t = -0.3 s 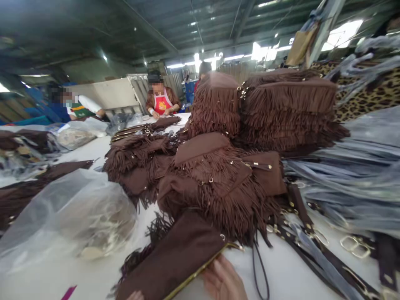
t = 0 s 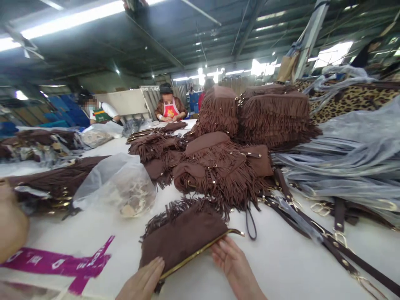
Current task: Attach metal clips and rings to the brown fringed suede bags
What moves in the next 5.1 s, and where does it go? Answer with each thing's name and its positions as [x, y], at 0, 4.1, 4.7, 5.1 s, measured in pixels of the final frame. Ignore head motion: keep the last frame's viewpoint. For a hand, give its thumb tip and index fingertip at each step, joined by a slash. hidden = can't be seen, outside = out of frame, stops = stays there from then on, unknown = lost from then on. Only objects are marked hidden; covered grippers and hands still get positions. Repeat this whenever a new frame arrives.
dark brown strap with metal clips: hidden [231, 281] [227, 291] [233, 280]

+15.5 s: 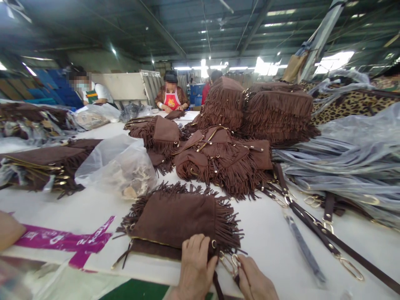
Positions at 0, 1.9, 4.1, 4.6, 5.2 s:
brown fringed suede bag: hidden hidden [201, 180] [176, 213] [171, 227]
left hand: [213, 253]/[214, 241] [177, 254]/[182, 239] [192, 190]/[204, 179] [174, 231]/[192, 218] [211, 243]/[210, 244]

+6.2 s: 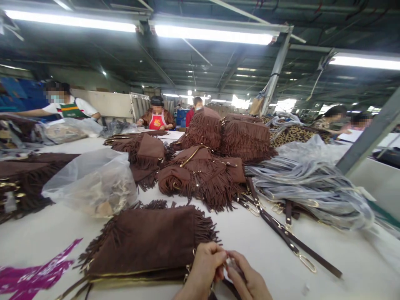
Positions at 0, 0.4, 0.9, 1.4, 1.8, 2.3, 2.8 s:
plastic-wrapped strap with metal clips: [236, 271] [233, 297] outside [232, 291] [241, 282] [231, 266] [234, 261]
left hand: [229, 249]/[226, 261] [229, 270]/[229, 276] [218, 289]/[222, 292] [195, 261]/[195, 255] [196, 252]/[199, 258] [192, 256]/[195, 255] [192, 255]/[195, 253]
right hand: [231, 270]/[226, 257] [233, 279]/[225, 297] [224, 289]/outside unknown

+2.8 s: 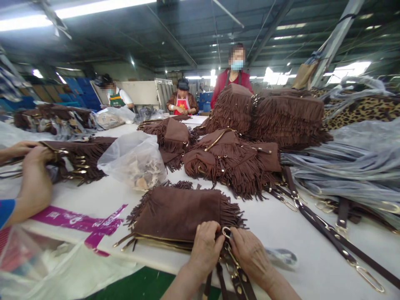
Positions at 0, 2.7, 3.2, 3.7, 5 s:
brown fringed suede bag: hidden hidden [211, 174] [195, 215] [191, 215]
dark brown strap with metal clips: [325, 231] [325, 231] [325, 231] [325, 231] [307, 233]

